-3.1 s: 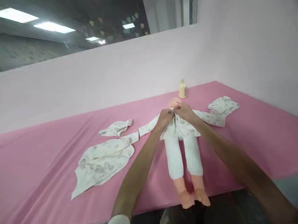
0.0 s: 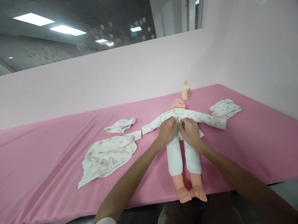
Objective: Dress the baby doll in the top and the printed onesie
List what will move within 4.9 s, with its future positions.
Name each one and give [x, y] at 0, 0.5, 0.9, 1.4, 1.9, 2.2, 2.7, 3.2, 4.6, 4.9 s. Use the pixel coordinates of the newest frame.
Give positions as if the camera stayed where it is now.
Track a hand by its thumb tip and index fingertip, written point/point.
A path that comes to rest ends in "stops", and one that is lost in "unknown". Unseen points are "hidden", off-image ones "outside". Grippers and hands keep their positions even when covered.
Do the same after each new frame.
left hand: [175, 119]/[174, 126] [176, 124]/[174, 129] [175, 122]/[175, 128] [178, 124]/[179, 127] stops

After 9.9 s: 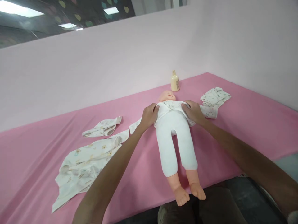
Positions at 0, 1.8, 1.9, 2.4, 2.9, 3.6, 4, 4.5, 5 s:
baby doll: [173, 125] [181, 151] stops
white printed long-sleeved baby top: [171, 108] [155, 117] stops
white printed onesie: [216, 97] [193, 114] [188, 121] [188, 121] [187, 124] stops
left hand: [158, 106]/[159, 111] [182, 149]/[174, 128] [191, 144]/[178, 117] [163, 131]/[166, 128] [163, 135]/[165, 132] [163, 139]/[162, 125] stops
right hand: [183, 105]/[183, 108] [205, 107]/[199, 106] [196, 115]/[193, 116] [206, 108]/[203, 113] [221, 123]/[224, 130] [216, 127]/[215, 123] stops

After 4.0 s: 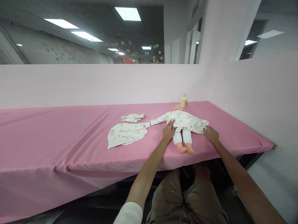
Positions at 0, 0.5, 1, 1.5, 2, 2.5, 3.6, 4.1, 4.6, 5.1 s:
white printed onesie: [188, 122] [188, 122] [188, 122] [188, 122] [192, 123] [186, 125] [199, 116] [190, 114] [185, 119] [184, 120]
left hand: [173, 127]/[174, 120] [173, 127]/[174, 120] [173, 127]/[174, 120] [173, 127]/[175, 120] [172, 124]/[174, 122] [178, 121]/[176, 116] [179, 104]/[179, 105] [179, 83]/[181, 84] [184, 90]/[186, 93] [183, 93]/[187, 95]
right hand: [204, 129]/[205, 129] [205, 129]/[205, 129] [205, 129]/[205, 129] [206, 128]/[206, 127] [180, 125]/[174, 120] [183, 113]/[181, 114] [218, 89]/[213, 89] [206, 88]/[208, 76] [188, 100]/[190, 93] [187, 102]/[190, 97]

